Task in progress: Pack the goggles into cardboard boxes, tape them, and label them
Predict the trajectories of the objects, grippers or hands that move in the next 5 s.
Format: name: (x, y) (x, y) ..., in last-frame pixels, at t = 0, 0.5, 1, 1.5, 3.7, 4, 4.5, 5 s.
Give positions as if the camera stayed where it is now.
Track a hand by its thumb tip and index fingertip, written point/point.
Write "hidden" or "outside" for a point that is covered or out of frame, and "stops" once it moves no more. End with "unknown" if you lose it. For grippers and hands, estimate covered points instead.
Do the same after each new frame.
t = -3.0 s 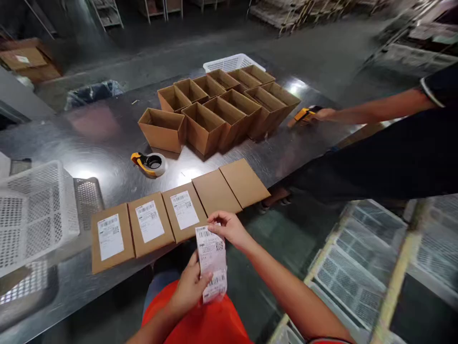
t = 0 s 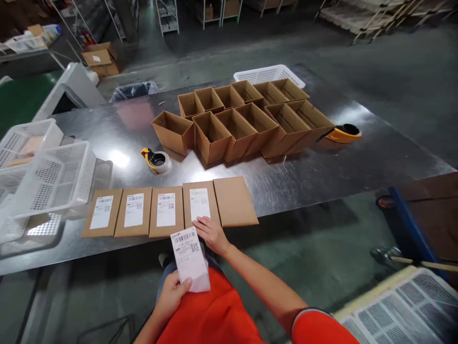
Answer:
white shipping label: (188, 254) (236, 249) (232, 202) (232, 200) (445, 137) stops
white label backing strip: (198, 283) (247, 285) (250, 257) (272, 267) hidden (281, 203) (179, 208) (103, 278)
left hand: (195, 277)/(198, 278) (246, 279)/(245, 289) (262, 300)/(259, 294) (226, 255)/(224, 255) unknown
right hand: (199, 233)/(191, 230) (236, 223)/(235, 223) (231, 193)/(232, 179) (224, 221)/(219, 201) (338, 251)/(332, 251) (309, 216)/(274, 210) (174, 199)/(174, 202) (106, 271)/(115, 277)

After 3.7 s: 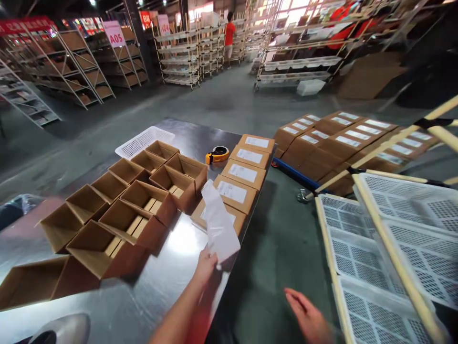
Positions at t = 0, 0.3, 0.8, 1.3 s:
white label backing strip: hidden (209, 310) outside hidden
right hand: (285, 293)/(283, 290) (238, 309)/(211, 321) outside unknown

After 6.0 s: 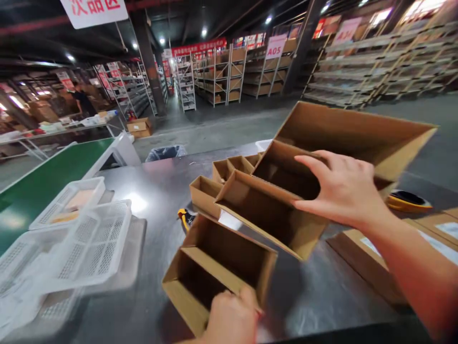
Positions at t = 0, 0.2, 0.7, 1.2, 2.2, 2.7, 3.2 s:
pair of open cardboard boxes: (218, 275) (119, 317) (122, 306) (124, 299) (127, 282) (145, 241) (145, 241)
three open cardboard boxes: (315, 182) (246, 203) (138, 211) (142, 224) (142, 223) (145, 221) (145, 226)
left hand: (251, 312)/(246, 305) (166, 312)/(170, 309) unknown
right hand: (289, 192)/(296, 158) (233, 216)/(232, 179) (144, 225)/(133, 203) (146, 235)/(137, 214) (168, 222)/(168, 226) unknown

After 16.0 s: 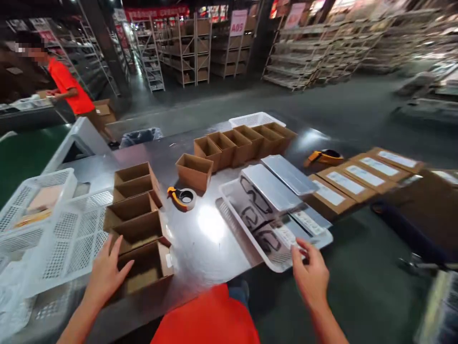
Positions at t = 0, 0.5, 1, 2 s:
pair of open cardboard boxes: (142, 253) (138, 253) (137, 257) (151, 249)
white basket of boxed goggles: (276, 212) (269, 210) (273, 211) (279, 204)
left hand: (131, 257)/(125, 237) (127, 255)/(129, 252) (125, 258)/(124, 260) (209, 234)/(207, 228)
right hand: (292, 245)/(293, 239) (243, 244)/(238, 236) (248, 243)/(250, 242) (226, 231)/(219, 236)

